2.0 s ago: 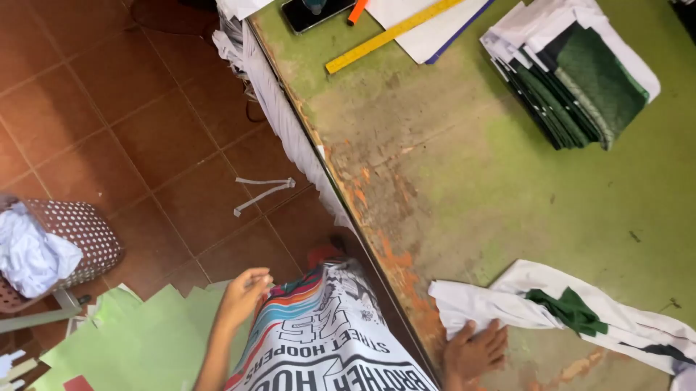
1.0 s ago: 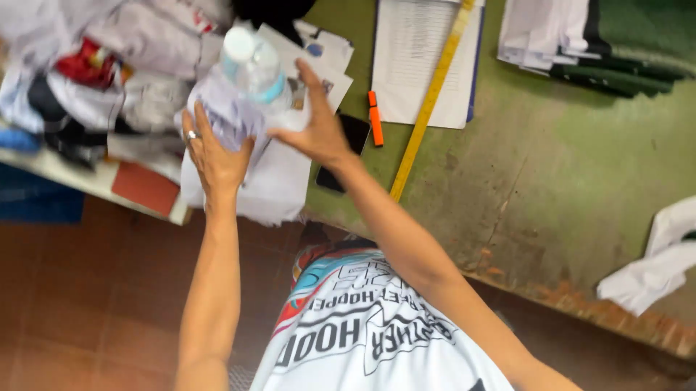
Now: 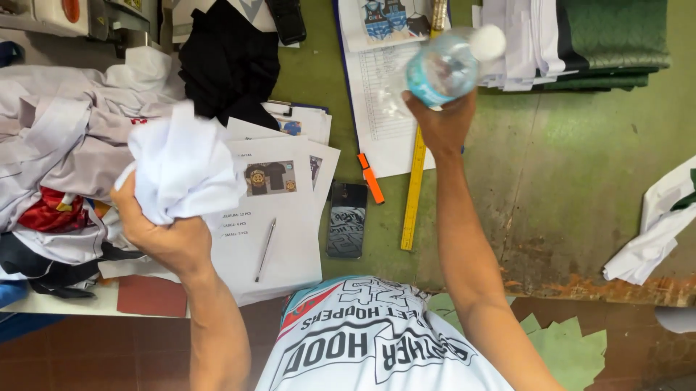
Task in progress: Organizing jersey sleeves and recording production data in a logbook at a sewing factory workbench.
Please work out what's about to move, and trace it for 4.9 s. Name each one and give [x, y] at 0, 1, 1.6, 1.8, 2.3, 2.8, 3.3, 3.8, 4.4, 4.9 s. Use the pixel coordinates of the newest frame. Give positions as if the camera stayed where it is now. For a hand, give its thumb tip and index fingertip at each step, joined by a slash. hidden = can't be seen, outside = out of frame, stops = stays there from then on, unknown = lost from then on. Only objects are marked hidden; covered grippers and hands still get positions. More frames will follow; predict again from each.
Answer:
clear plastic water bottle: [446, 70] [437, 79] [435, 72] [384, 48] [318, 60] stops
crumpled white cloth: [183, 168] outside [248, 26] [254, 64] stops
clear ballpoint pen: [264, 250] [264, 250] [264, 250] [264, 250] [266, 239] [210, 231] [234, 224] [329, 228] stops
order sheet with black T-shirt picture: [266, 215] [266, 215] [266, 215] [266, 215] [266, 215] [261, 203] [397, 152] [496, 214] [536, 161] [431, 157]
yellow ruler: [420, 141] [420, 141] [420, 141] [420, 141] [420, 141] [420, 141] [431, 143] [446, 146] [579, 64] [579, 64]
left hand: [166, 180]/[144, 168] [123, 1]/outside [270, 75]/[256, 25] [229, 93]/[210, 73] [267, 246]/[253, 238] [217, 250]/[212, 246] [235, 238]/[228, 237] [423, 172]/[408, 148] [417, 108]/[416, 98] [377, 3]/outside
right hand: [404, 95]/[450, 62] [407, 97]/[444, 70] [404, 90]/[442, 67] [352, 78]/[390, 45] [303, 120]/[336, 91] [310, 227]/[323, 230] [447, 179]/[454, 165] [530, 242]/[530, 238] [592, 181]/[589, 173] [481, 147]/[473, 146]

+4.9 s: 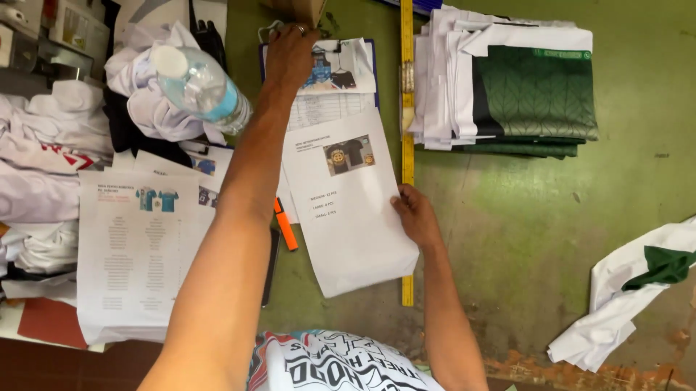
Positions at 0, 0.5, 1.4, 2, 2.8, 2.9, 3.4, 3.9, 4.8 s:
order sheet with black T-shirt picture: [350, 201] [341, 188] [330, 156] [327, 155] [308, 179] stops
order sheet with teal jersey picture: [139, 252] [139, 252] [139, 252] [139, 252] [142, 243] [144, 238] [159, 228] [98, 245] [297, 296]
left hand: [308, 52]/[317, 31] [313, 48]/[320, 39] [303, 45]/[311, 57] [308, 44]/[314, 55] [142, 292]/[133, 287] [106, 307]/[90, 304] [114, 275]/[84, 268] [34, 290]/[32, 287] [132, 263]/[95, 248]
right hand: [395, 197]/[390, 195] [326, 181]/[335, 152] [296, 120]/[317, 89] [293, 118]/[314, 86] [266, 298]/[261, 287] [241, 314]/[242, 299] [207, 311]/[219, 307] [157, 296]/[171, 300] [301, 334]/[313, 309]

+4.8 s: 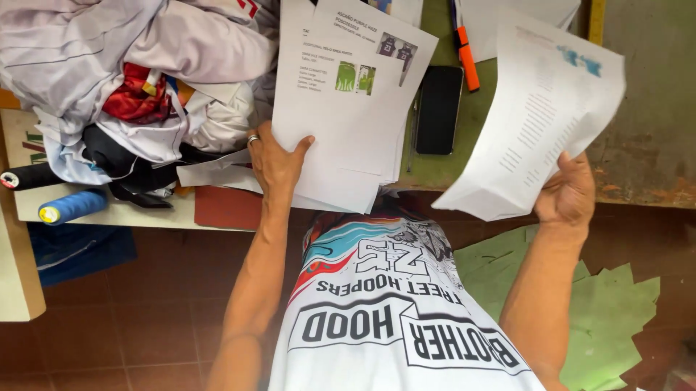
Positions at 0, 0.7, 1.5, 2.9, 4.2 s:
order sheet with teal jersey picture: [538, 119] [429, 141] [485, 160] [600, 138] hidden
order sheet with green shorts picture: [332, 130] [312, 117] [421, 151] [490, 188] hidden
order sheet with purple jersey picture: [375, 41] [375, 41] [375, 41] [278, 129] hidden
order sheet with green-black jersey picture: hidden hidden hidden [361, 95] [275, 140]
left hand: [312, 138]/[271, 128] [256, 142]/[257, 138] [390, 173]/[395, 163] [256, 158]/[243, 133] [236, 160]/[231, 137]
right hand: [559, 150]/[561, 128] [460, 161]/[463, 141] [510, 191]/[509, 174] [626, 210]/[638, 189] unknown

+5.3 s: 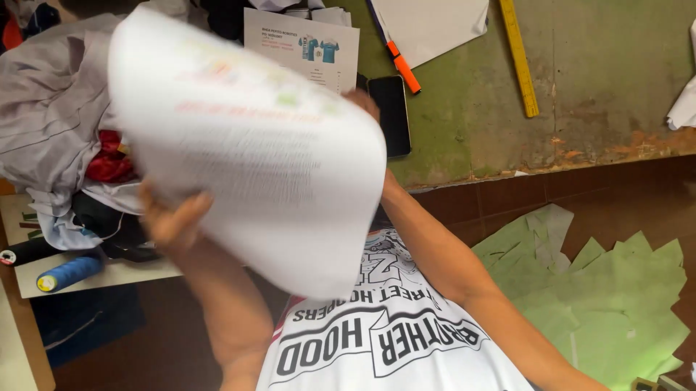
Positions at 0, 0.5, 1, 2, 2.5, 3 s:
order sheet with teal jersey picture: [302, 49] [294, 108] [294, 108] hidden hidden hidden
order sheet with green-black jersey picture: [256, 157] [424, 125] [634, 65] [675, 22] stops
white and green fabric piece: [684, 106] [684, 106] [684, 106] outside outside outside
left hand: [201, 184]/[171, 175] [391, 162]/[383, 148] [494, 129]/[489, 129] unknown
right hand: [330, 126]/[354, 88] [466, 118]/[474, 114] [669, 60]/[676, 52] outside outside outside

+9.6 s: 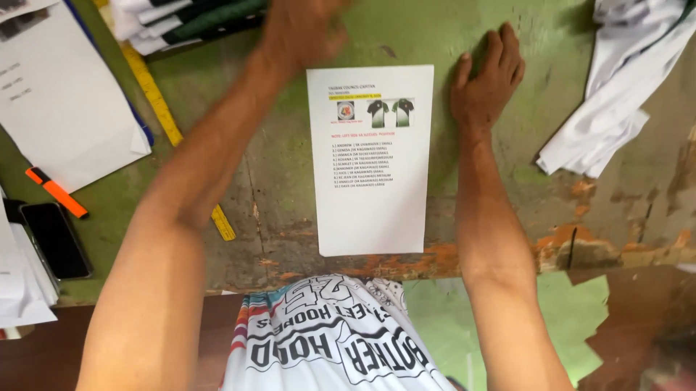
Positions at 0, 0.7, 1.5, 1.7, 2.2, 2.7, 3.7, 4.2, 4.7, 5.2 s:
clear ballpoint pen: hidden [55, 276] [55, 276] [55, 276] [55, 276] [55, 276] [76, 279] [309, 251] [445, 165] [402, 166]
order sheet with green-black jersey picture: [370, 161] [370, 161] [374, 185] [367, 194] [357, 204] [362, 191] [371, 180] [371, 180] [377, 179] [384, 172]
left hand: [350, 44]/[364, 13] [287, 241]/[283, 225] [280, 259]/[286, 247] [216, 263]/[221, 258] [170, 266]/[167, 263] [117, 242]/[113, 241] [112, 307]/[107, 303] [312, 286]/[311, 279] [350, 217]/[343, 191] [353, 225]/[348, 186]
right hand: [467, 53]/[488, 31] [511, 20]/[513, 14] [410, 240]/[431, 219] [388, 249]/[418, 234] [333, 274]/[359, 253] [339, 272]/[364, 253] [285, 288]/[282, 278] [296, 251]/[293, 240] [448, 152]/[424, 148] [381, 152]/[381, 152]

